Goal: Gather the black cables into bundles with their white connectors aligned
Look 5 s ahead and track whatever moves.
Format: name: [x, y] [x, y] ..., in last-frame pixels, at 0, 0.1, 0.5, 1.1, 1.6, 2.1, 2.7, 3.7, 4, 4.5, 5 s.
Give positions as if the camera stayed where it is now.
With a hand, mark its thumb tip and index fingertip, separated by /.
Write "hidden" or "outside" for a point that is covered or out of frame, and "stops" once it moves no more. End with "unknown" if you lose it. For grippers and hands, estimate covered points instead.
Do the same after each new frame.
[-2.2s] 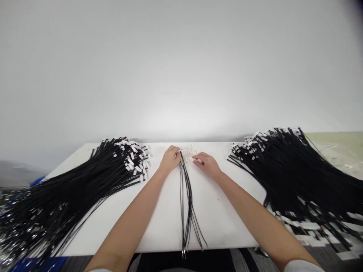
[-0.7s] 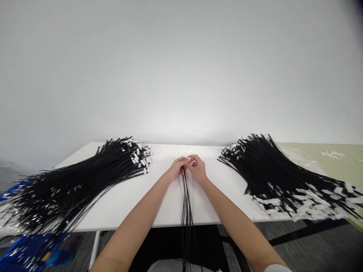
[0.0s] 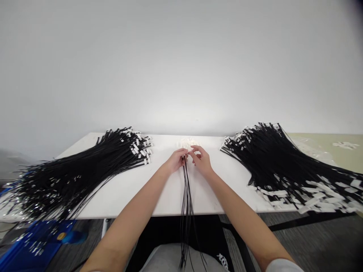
small bundle of black cables: [187, 195] [187, 194] [187, 193] [187, 194] [187, 195] [180, 192] stops
small white connector housing: [188, 153] [187, 152] [185, 153] [184, 153] [182, 154] [179, 152] [187, 155] [183, 150] [183, 149] [183, 150] [185, 152]
left hand: [189, 150]/[187, 153] [188, 150]/[187, 153] [187, 149]/[185, 152] [186, 150]/[185, 152] [183, 150]/[182, 152] [181, 149]/[177, 154] [187, 153]/[186, 156] [183, 150]/[183, 150] [183, 149]/[183, 150] [183, 148]/[183, 150] [186, 151]/[186, 153]
right hand: [192, 152]/[192, 148] [191, 153]/[192, 151] [185, 159]/[185, 162] [186, 160]/[186, 162] [185, 159]/[186, 161] [223, 139]/[217, 140] [191, 151]/[188, 151] [199, 150]/[197, 151] [198, 151]/[196, 151] [197, 151]/[194, 151] [195, 153]/[193, 153]

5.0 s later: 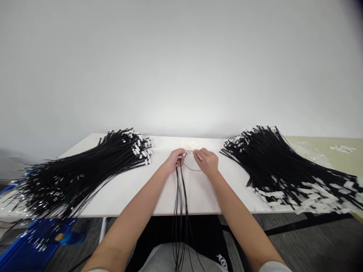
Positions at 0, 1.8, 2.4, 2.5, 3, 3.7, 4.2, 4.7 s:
right hand: [195, 154]/[193, 154] [200, 147]/[198, 149] [217, 142]/[216, 141] [205, 145]/[204, 146] [196, 151]/[196, 155] stops

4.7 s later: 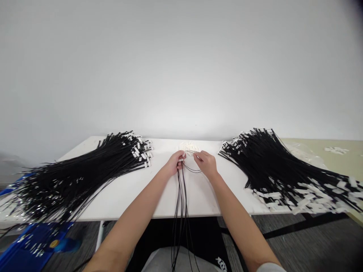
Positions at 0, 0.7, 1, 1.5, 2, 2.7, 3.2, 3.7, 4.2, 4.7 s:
left hand: [185, 153]/[184, 155] [189, 159]/[188, 159] [189, 159]/[188, 160] [188, 155]/[186, 157] [186, 153]/[185, 155] stops
right hand: [196, 154]/[194, 157] [194, 157]/[192, 157] [194, 158]/[192, 159] [195, 155]/[194, 150] [188, 164]/[186, 165] [186, 166]/[183, 168] [188, 163]/[185, 162] [180, 170]/[179, 171] [186, 165]/[183, 166] [187, 163]/[184, 165]

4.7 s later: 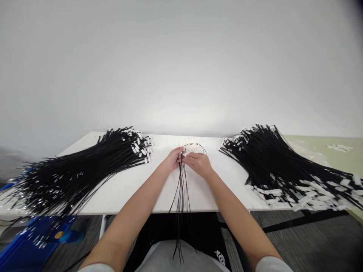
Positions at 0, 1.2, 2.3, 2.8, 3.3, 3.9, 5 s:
right hand: [187, 159]/[184, 161] [200, 145]/[199, 147] [198, 148]/[198, 151] [197, 150]/[197, 151] [197, 151]/[196, 150] [194, 153]/[193, 153] [189, 160]/[185, 161]

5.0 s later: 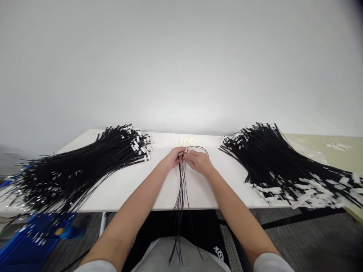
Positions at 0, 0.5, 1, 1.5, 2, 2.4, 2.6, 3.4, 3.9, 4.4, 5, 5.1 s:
small white connector housing: [186, 150] [186, 151] [186, 150] [185, 147] [185, 147] [185, 147] [185, 148] [188, 153] [186, 150] [181, 145] stops
left hand: [187, 148]/[186, 152] [187, 148]/[188, 151] [188, 149]/[187, 151] [187, 147]/[187, 147] [186, 146]/[187, 147] [186, 146]/[186, 148] [187, 147]/[185, 149] [190, 152]/[188, 155] [188, 148]/[187, 151] [182, 142]/[182, 145] [184, 146]/[183, 148] [185, 147]/[184, 149]
right hand: [188, 158]/[185, 158] [213, 139]/[210, 141] [222, 136]/[221, 138] [201, 148]/[201, 150] [200, 149]/[199, 151] [200, 149]/[199, 150] [200, 148]/[199, 148] [196, 151]/[195, 151] [194, 152]/[193, 149] [185, 161]/[184, 164] [226, 137]/[224, 137] [226, 137]/[224, 136]

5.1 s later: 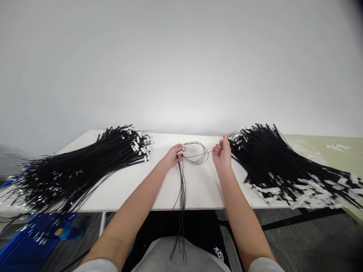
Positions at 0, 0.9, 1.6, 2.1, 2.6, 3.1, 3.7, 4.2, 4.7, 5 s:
right hand: [226, 138]/[223, 136] [199, 149]/[198, 150] [199, 149]/[198, 150] [199, 149]/[197, 150] [197, 151]/[195, 150] [193, 152]/[191, 152] [191, 152]/[190, 152] [191, 152]/[190, 152] [191, 152]/[190, 153] [192, 152]/[190, 149]

